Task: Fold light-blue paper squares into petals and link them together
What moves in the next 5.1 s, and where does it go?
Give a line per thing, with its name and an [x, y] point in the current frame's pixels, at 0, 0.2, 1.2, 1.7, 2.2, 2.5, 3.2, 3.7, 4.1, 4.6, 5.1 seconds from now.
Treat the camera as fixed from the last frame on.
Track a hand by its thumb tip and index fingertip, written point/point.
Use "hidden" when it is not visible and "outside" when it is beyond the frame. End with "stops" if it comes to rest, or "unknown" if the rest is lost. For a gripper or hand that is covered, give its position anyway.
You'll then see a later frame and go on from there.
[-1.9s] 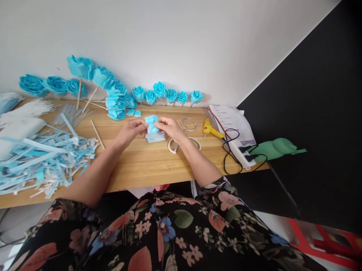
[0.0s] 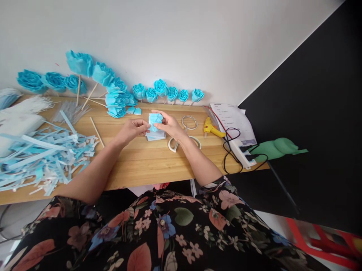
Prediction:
light-blue linked paper petals: [155, 122] [156, 122] [150, 128] [141, 146] stops
light-blue folded paper petal: [137, 111] [137, 111] [137, 111] [137, 111] [139, 112] [139, 106] [147, 126] [148, 122] stops
left hand: [152, 125]/[148, 130] [153, 126]/[149, 131] [134, 110]/[135, 116] [127, 107]/[129, 116] [122, 106]/[125, 116] [135, 109]/[138, 117] [150, 122]/[145, 127] [152, 126]/[147, 129] stops
right hand: [154, 124]/[151, 111] [154, 126]/[151, 110] [152, 131]/[146, 118] [152, 119]/[148, 114] [143, 112]/[144, 115] [145, 109]/[145, 110] [150, 126]/[146, 119] [154, 122]/[151, 117] [154, 121]/[153, 115] [153, 123]/[153, 125] [155, 119]/[152, 120]

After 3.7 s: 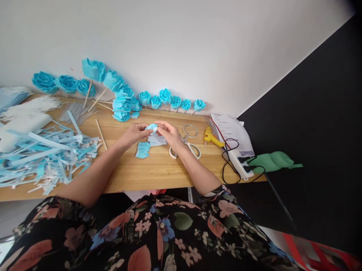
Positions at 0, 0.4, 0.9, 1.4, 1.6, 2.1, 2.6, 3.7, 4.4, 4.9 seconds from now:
left hand: [155, 132]/[150, 134] [155, 131]/[149, 133] [155, 132]/[150, 134] [154, 130]/[149, 134] [155, 131]/[149, 134] [155, 130]/[150, 133] [151, 125]/[148, 129] [151, 130]/[154, 130] [151, 131]/[154, 131] [154, 129]/[154, 131]
right hand: [157, 128]/[154, 123] [158, 127]/[156, 121] [156, 129]/[156, 130] [159, 125]/[155, 125] [157, 129]/[155, 124] [156, 129]/[154, 130] [158, 128]/[157, 129] [157, 130]/[153, 131] stops

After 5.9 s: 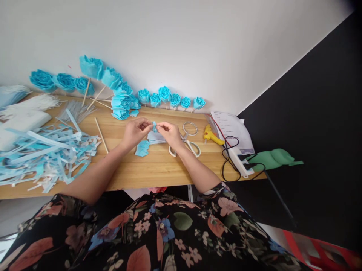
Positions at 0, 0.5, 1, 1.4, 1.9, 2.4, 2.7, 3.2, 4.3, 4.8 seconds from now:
light-blue folded paper petal: [154, 126] [154, 127] [155, 126] [154, 127] [155, 126] [154, 127] [155, 125] [158, 121] [152, 122] [154, 119]
small white paper strip: hidden hidden hidden hidden hidden hidden [150, 122] [115, 137] stops
left hand: [152, 125]/[151, 127] [152, 127]/[152, 128] [153, 127]/[152, 127] [151, 128]/[151, 129] [154, 127]/[152, 127] [153, 127]/[151, 129] [148, 123]/[146, 125] [118, 113]/[112, 116] [152, 125]/[147, 128] [150, 122]/[148, 126]
right hand: [156, 127]/[154, 126] [156, 128]/[153, 128] [156, 127]/[154, 127] [155, 128]/[153, 128] [156, 127]/[154, 127] [155, 128]/[153, 128] [157, 124]/[156, 125] [161, 120]/[159, 121] [155, 127]/[155, 130] [157, 125]/[156, 127]

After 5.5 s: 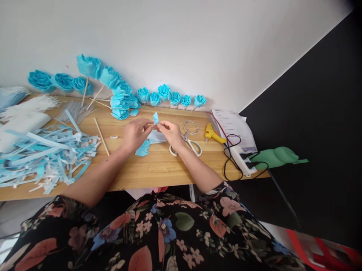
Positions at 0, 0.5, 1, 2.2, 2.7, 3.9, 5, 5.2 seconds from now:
left hand: [153, 125]/[153, 124] [150, 128]/[153, 128] [152, 128]/[154, 128] [152, 125]/[153, 129] [147, 116]/[149, 122] [155, 126]/[152, 128] stops

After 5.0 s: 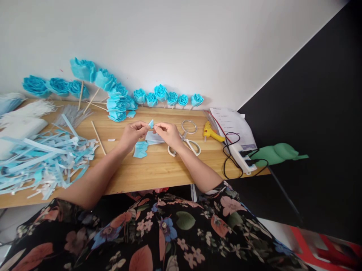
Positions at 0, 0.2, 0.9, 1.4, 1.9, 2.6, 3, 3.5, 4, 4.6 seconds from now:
right hand: [154, 127]/[152, 131] [154, 127]/[152, 131] [154, 126]/[151, 126] [154, 127]/[150, 127] [154, 126]/[151, 128] [154, 125]/[153, 125] [154, 125]/[153, 124] [154, 126]/[151, 126] [154, 126]/[151, 127] [154, 127]/[151, 129]

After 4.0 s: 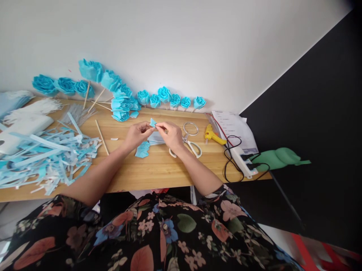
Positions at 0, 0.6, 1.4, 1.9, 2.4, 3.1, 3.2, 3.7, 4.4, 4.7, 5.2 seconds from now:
right hand: [157, 127]/[154, 128] [156, 128]/[154, 129] [160, 122]/[157, 116] [155, 130]/[152, 120] [154, 132]/[150, 125] [154, 131]/[156, 133] [154, 131]/[157, 134] stops

